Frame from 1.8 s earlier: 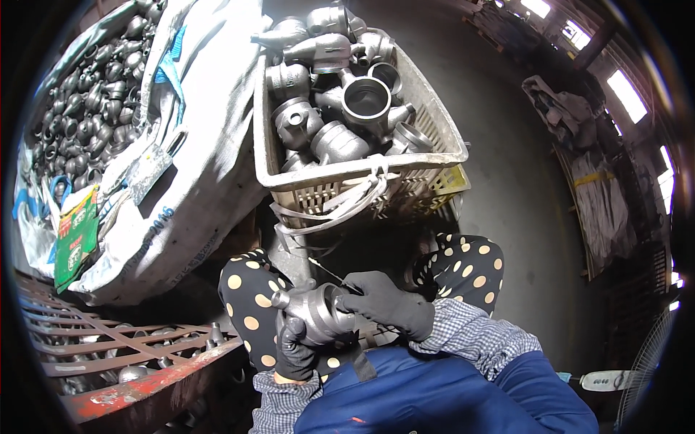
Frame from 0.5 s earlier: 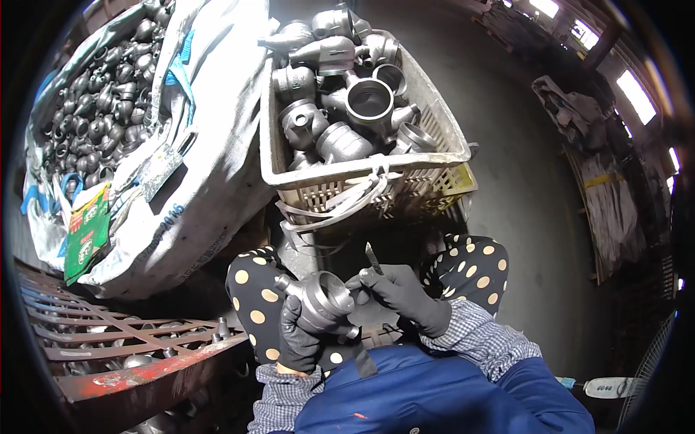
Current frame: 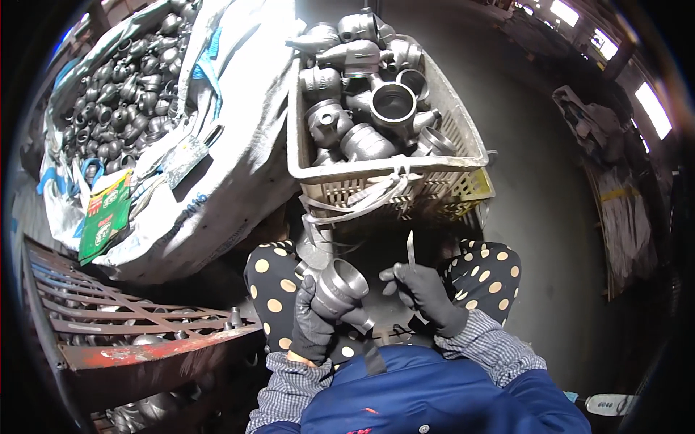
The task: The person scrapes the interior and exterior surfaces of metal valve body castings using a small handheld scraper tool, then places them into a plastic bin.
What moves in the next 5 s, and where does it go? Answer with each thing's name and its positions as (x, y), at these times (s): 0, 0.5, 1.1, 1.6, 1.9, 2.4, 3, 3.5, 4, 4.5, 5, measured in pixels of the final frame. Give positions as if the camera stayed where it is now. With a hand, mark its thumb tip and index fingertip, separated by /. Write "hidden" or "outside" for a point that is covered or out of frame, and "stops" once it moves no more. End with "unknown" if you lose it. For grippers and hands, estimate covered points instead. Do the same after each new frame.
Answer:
small metal scraper blade: (410, 252) (415, 272) (434, 257) (434, 257) (431, 259) (431, 260) (428, 264) (396, 279) (393, 282) (398, 268) (414, 261)
metal valve body casting: (341, 291) (359, 280) (378, 273) (383, 275) (383, 277) (382, 287) (378, 294) hidden hidden hidden hidden
metal valve body casting: (391, 106) (391, 106) (391, 106) (391, 106) (391, 106) (391, 106) (391, 106) (391, 106) (391, 106) (374, 111) (385, 108)
left hand: (304, 278)/(332, 269) (328, 274)/(325, 253) (352, 281)/(347, 261) (359, 285)/(352, 262) (358, 284)/(355, 266) (353, 281)/(354, 280) (350, 278)/(362, 261) (267, 302)/(247, 275) (272, 266)/(262, 237) (388, 139)/(379, 108) (359, 119)/(354, 110)
right hand: (394, 271)/(380, 277) (399, 300)/(392, 285) (421, 279)/(411, 269) (428, 270)/(412, 274) (427, 269)/(414, 280) (422, 273)/(412, 276) (422, 283)/(406, 294) (394, 297)/(379, 307) (389, 303)/(374, 303) (393, 285)/(382, 291) (403, 280)/(392, 280)

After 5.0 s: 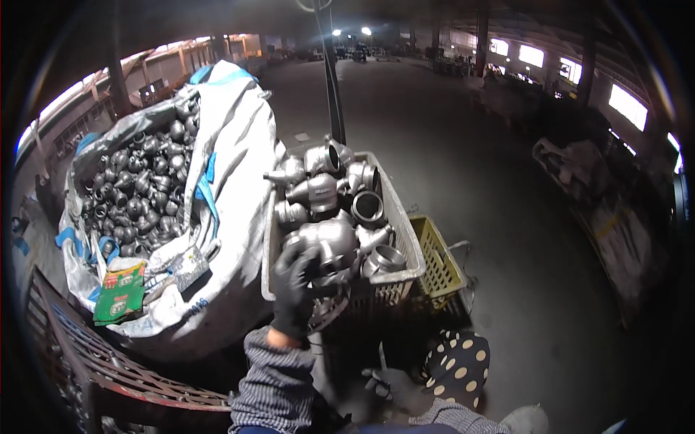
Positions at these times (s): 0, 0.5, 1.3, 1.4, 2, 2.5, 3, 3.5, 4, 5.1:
small metal scraper blade: (382, 358) (375, 340) (381, 367) (383, 363) (398, 352) (396, 350) (391, 352) (380, 364) (378, 361) (340, 371)
metal valve body casting: (329, 243) (328, 378) (334, 373) (334, 372) (348, 370) (348, 372) (343, 376) (336, 379) (330, 365) (321, 373)
left hand: (306, 257)/(306, 247) (303, 371)/(314, 365) (305, 368)/(312, 353) (304, 370)/(310, 352) (322, 377)/(321, 353) (319, 370)/(320, 354) (317, 365)/(320, 357) (315, 365)/(325, 361) (303, 365)/(318, 357) (289, 360)/(325, 357)
right hand: (372, 374)/(365, 375) (367, 365)/(356, 359) (364, 385)/(363, 372) (367, 382)/(365, 369) (391, 364)/(379, 369) (389, 360)/(383, 372) (378, 372)/(376, 367) (368, 385)/(368, 366) (354, 380)/(358, 373) (351, 387)/(347, 364)

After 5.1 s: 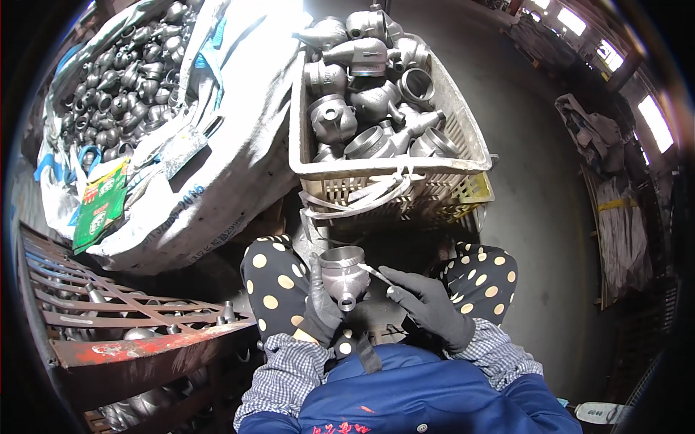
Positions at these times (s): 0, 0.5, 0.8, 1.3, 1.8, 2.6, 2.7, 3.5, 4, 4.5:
small metal scraper blade: (377, 275) (402, 250) (416, 249) (390, 258) (378, 283) (367, 276) stops
metal valve body casting: (344, 276) (365, 277) (377, 273) (380, 279) (356, 265) stops
left hand: (305, 258)/(347, 255) (352, 289)/(352, 276) (367, 304)/(346, 286) (374, 296)/(383, 273) (358, 295)/(355, 264) (354, 290)/(353, 265) (355, 290)/(353, 264) (356, 294)/(353, 272) (354, 296)/(355, 283) (353, 296)/(350, 267)
right hand: (389, 296)/(386, 267) (390, 286)/(389, 251) (415, 280)/(397, 248) (399, 283)/(384, 247) (398, 304)/(389, 281) (396, 296)/(377, 274) (395, 295)/(375, 275) (400, 291)/(385, 270) (400, 301)/(378, 283) (392, 297)/(380, 282)

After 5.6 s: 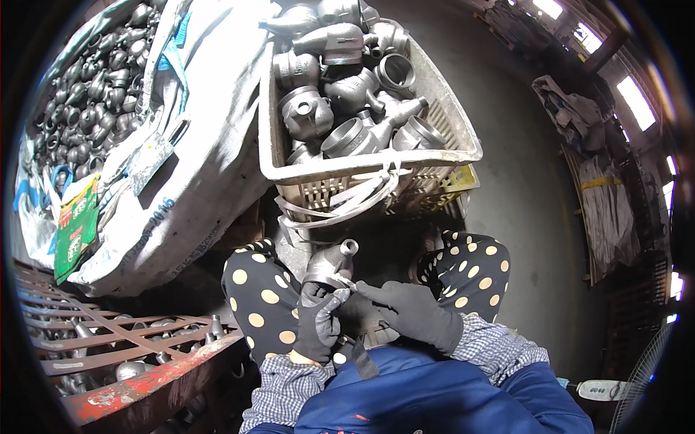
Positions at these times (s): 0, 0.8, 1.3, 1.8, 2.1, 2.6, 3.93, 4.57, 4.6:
small metal scraper blade: (349, 283) (357, 276) (353, 287) (365, 282) (360, 277) (352, 283) (353, 287) stops
right hand: (377, 306)/(361, 287) (385, 296)/(369, 277) (382, 300)/(366, 285) (388, 289)/(372, 280) (387, 292)/(371, 272) (383, 297)/(362, 278) (388, 304)/(366, 287) (383, 309)/(369, 290) (383, 308)/(369, 288)

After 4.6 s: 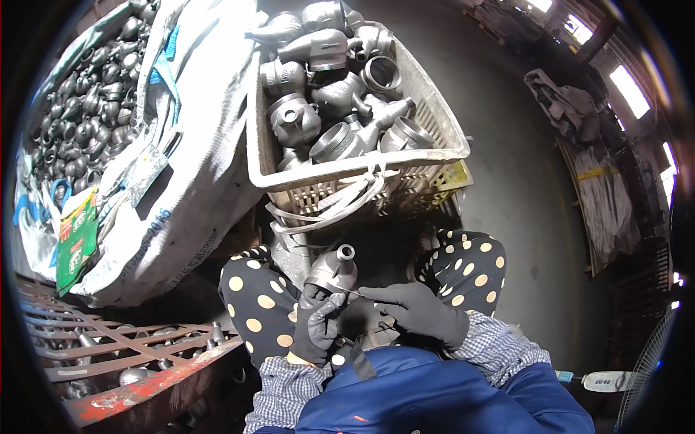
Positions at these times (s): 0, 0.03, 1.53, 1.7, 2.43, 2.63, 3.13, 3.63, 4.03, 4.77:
small metal scraper blade: (350, 292) (350, 292) (358, 270) (351, 284) (425, 248) (433, 247) (441, 244) (455, 231) (430, 236) (417, 239)
metal valve body casting: (331, 273) (332, 273) (349, 288) (347, 293) (387, 288) (393, 286) (398, 283) (389, 272) (383, 272) (376, 283)
left hand: (336, 301)/(328, 270) (338, 300)/(330, 270) (346, 293)/(348, 283) (347, 296)/(349, 288) (386, 314)/(385, 280) (390, 320)/(387, 290) (396, 323)/(394, 291) (337, 284)/(356, 277) (340, 285)/(348, 272) (346, 284)/(345, 274)
right hand: (379, 309)/(364, 291) (379, 308)/(364, 289) (364, 297)/(358, 265) (361, 304)/(350, 277) (404, 281)/(401, 269) (409, 281)/(408, 268) (416, 278)/(414, 267) (432, 253)/(431, 244) (417, 252)/(410, 253) (412, 258)/(402, 266)

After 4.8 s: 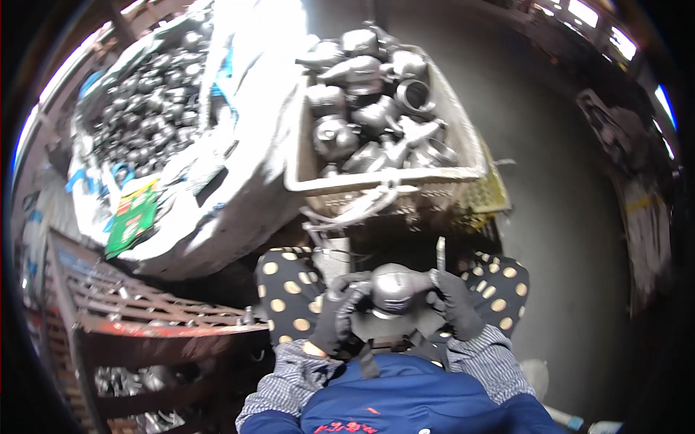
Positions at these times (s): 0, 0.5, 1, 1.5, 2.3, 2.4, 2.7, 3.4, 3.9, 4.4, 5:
small metal scraper blade: (441, 256) (414, 268) (398, 276) (389, 277) (397, 270) (398, 270) (402, 266) (416, 241) (434, 247) (409, 263) (402, 257)
metal valve body casting: (394, 291) (59, 302) hidden hidden hidden hidden hidden hidden hidden hidden hidden
metal valve body casting: (359, 42) (359, 42) (359, 42) (359, 42) (354, 48) (343, 46) (307, 78) (378, 302) (373, 306) (372, 314) (373, 306)
left hand: (364, 286)/(367, 278) (178, 324)/(157, 299) unknown
right hand: (434, 273)/(424, 280) (412, 288)/(400, 289) (402, 298)/(395, 287) (399, 297)/(392, 288) (393, 298)/(389, 293) (391, 299)/(386, 289) (408, 283)/(402, 276) (409, 263)/(401, 252) (425, 278)/(424, 263) (389, 287)/(388, 268) (386, 282)/(384, 275)

